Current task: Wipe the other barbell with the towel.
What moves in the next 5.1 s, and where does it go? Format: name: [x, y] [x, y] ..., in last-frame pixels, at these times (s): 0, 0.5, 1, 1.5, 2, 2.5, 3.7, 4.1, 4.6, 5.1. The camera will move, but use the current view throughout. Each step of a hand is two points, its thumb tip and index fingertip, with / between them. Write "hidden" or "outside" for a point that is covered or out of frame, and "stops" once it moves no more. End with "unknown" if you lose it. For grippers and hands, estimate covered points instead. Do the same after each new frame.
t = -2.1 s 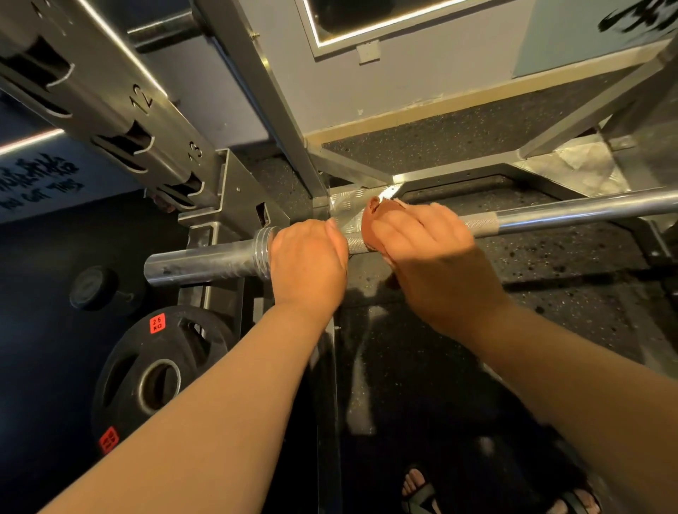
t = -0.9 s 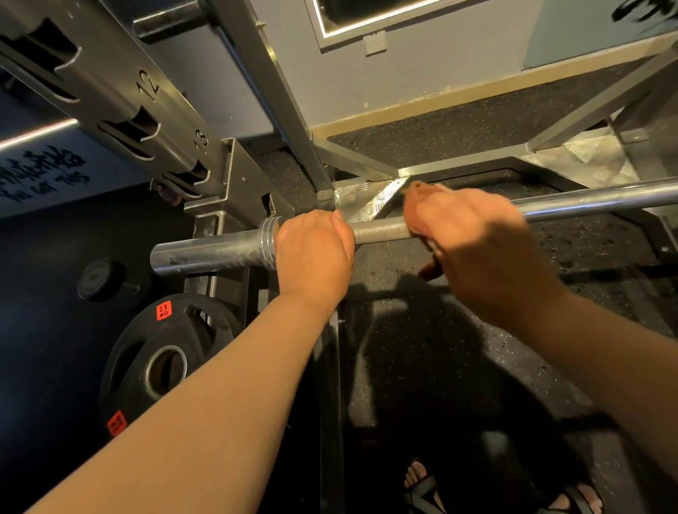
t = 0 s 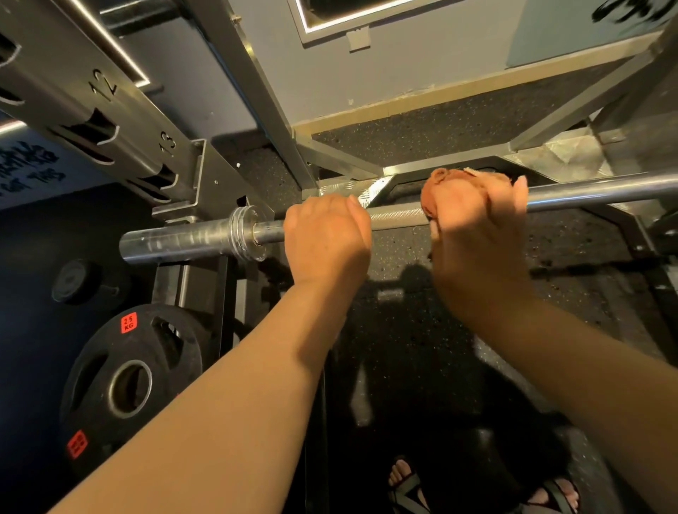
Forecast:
reddish-brown towel: [438, 189] [442, 186] [447, 183] [487, 181] [455, 191] [455, 194] [461, 191] [500, 185] [537, 187] [532, 188]
left hand: [346, 195]/[349, 221] [345, 193]/[346, 221] [345, 187]/[348, 215] [383, 178]/[381, 212] [384, 182]/[376, 213] [386, 186]/[381, 215] [392, 185]/[390, 216] [421, 185]/[410, 221] [418, 190]/[415, 228] [461, 180]/[449, 220]
right hand: [448, 223]/[439, 192] [455, 213]/[449, 189] [466, 206]/[454, 183] [505, 201]/[502, 189] [476, 211]/[472, 179] [474, 211]/[472, 175] [482, 205]/[466, 194] [520, 192]/[513, 183] [563, 197]/[542, 192] [554, 196]/[534, 186]

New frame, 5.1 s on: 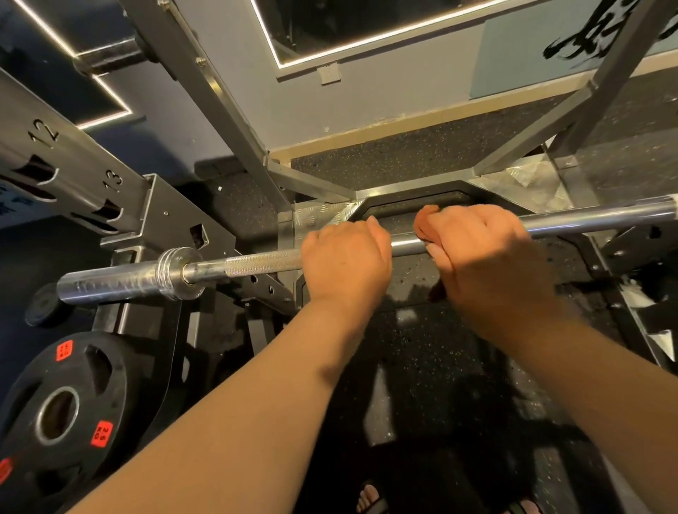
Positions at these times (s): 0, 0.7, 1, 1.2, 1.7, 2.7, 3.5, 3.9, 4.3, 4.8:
reddish-brown towel: [426, 223] [440, 222] [464, 212] [440, 219] [442, 211] [435, 202] [538, 186] [509, 186] [559, 165] [543, 166]
left hand: [367, 215]/[363, 250] [383, 215]/[371, 239] [382, 211]/[372, 233] [383, 217]/[375, 234] [380, 210]/[375, 225] [375, 215]/[367, 207] [428, 192]/[418, 208] [418, 203]/[410, 205] [498, 173]/[484, 195] [494, 167]/[475, 194]
right hand: [438, 231]/[433, 220] [458, 236]/[446, 220] [482, 223]/[464, 213] [456, 237]/[446, 215] [453, 229]/[445, 208] [448, 204]/[448, 195] [561, 187]/[547, 181] [530, 186]/[510, 186] [578, 158]/[578, 171] [554, 161]/[559, 169]

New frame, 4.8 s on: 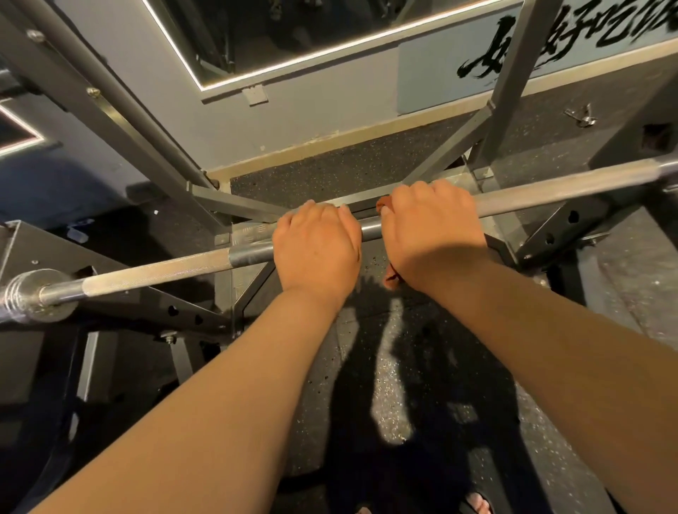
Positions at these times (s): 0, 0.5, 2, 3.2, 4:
reddish-brown towel: [383, 205] [377, 198] [375, 198] [432, 173] [509, 157]
left hand: [338, 207]/[336, 230] [335, 196]/[338, 228] [349, 191]/[348, 219] [367, 184]/[373, 215] [418, 173]/[404, 177]
right hand: [388, 200]/[401, 205] [381, 191]/[388, 192] [384, 217]/[376, 198] [440, 181]/[432, 176] [525, 161]/[520, 156]

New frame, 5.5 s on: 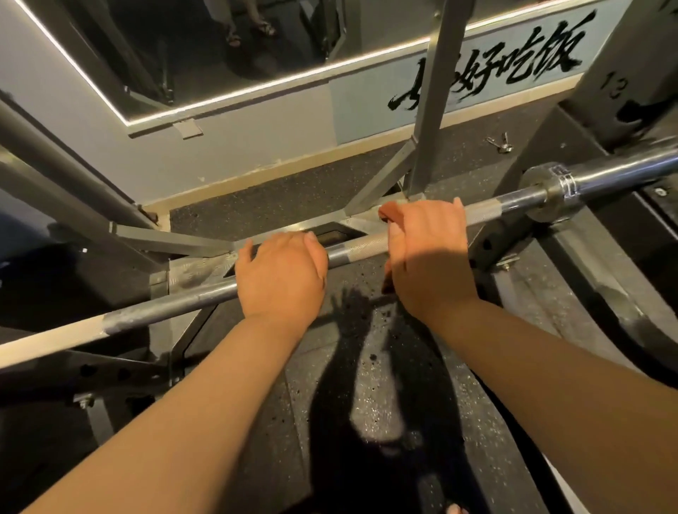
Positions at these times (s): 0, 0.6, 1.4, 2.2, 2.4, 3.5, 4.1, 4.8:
reddish-brown towel: [391, 213] [456, 188] [486, 185] [465, 194] [478, 187] [623, 141] [555, 164] [623, 139]
left hand: [303, 239]/[306, 254] [360, 219]/[351, 224] [371, 216]/[355, 232] [445, 201]/[431, 219] [462, 193]/[444, 213] [519, 168]/[509, 196] [516, 172]/[497, 201] [517, 167]/[506, 202]
right hand: [403, 218]/[399, 215] [470, 194]/[468, 204] [504, 194]/[498, 186] [473, 205]/[464, 188] [490, 207]/[479, 184] [645, 140]/[622, 147] [573, 175]/[550, 165] [638, 154]/[613, 147]

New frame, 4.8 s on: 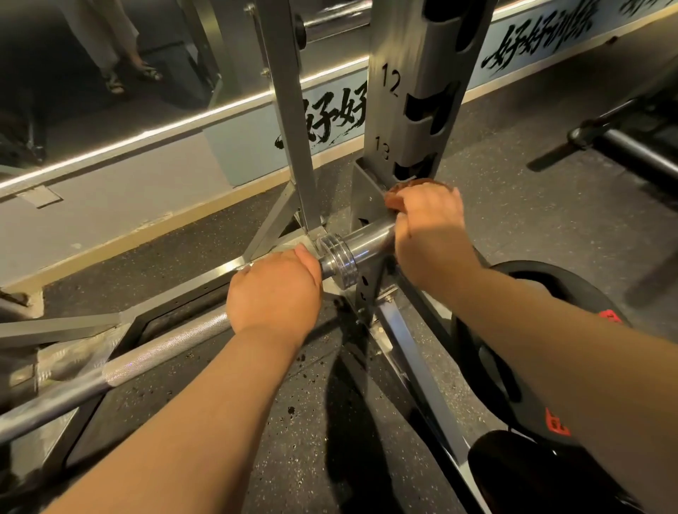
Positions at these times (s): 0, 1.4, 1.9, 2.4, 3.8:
reddish-brown towel: [395, 199] [428, 219] [403, 243] [345, 220] [270, 264]
left hand: [296, 243]/[298, 277] [296, 247]/[295, 272] [297, 245]/[298, 274] [301, 250]/[293, 269] [196, 294]/[195, 331]
right hand: [407, 213]/[392, 206] [399, 231]/[438, 221] [378, 247]/[384, 244] [345, 262]/[343, 238] [258, 309]/[252, 290]

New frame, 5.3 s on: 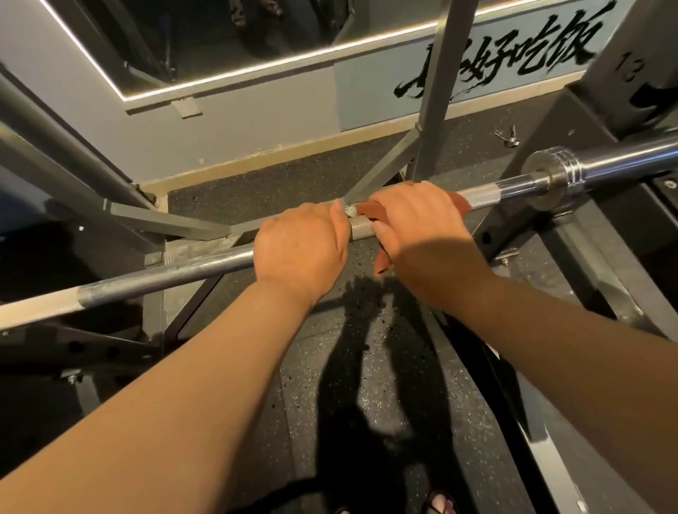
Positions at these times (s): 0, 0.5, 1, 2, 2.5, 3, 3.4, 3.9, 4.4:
reddish-brown towel: [373, 213] [320, 224] [320, 222] [258, 243] [248, 246] [230, 254] [205, 261] [199, 265] [166, 272]
left hand: [339, 203]/[329, 229] [264, 220]/[257, 254] [265, 219]/[260, 247] [209, 238]/[210, 264] [153, 244]/[170, 260] [156, 245]/[174, 262] [152, 245]/[169, 258] [157, 247]/[167, 267] [120, 259]/[137, 276]
right hand: [379, 215]/[377, 204] [319, 224]/[319, 214] [317, 234]/[338, 216] [263, 247]/[265, 232] [259, 254]/[265, 240] [243, 249]/[252, 235] [214, 270]/[210, 238] [205, 277]/[203, 246] [177, 282]/[173, 251]

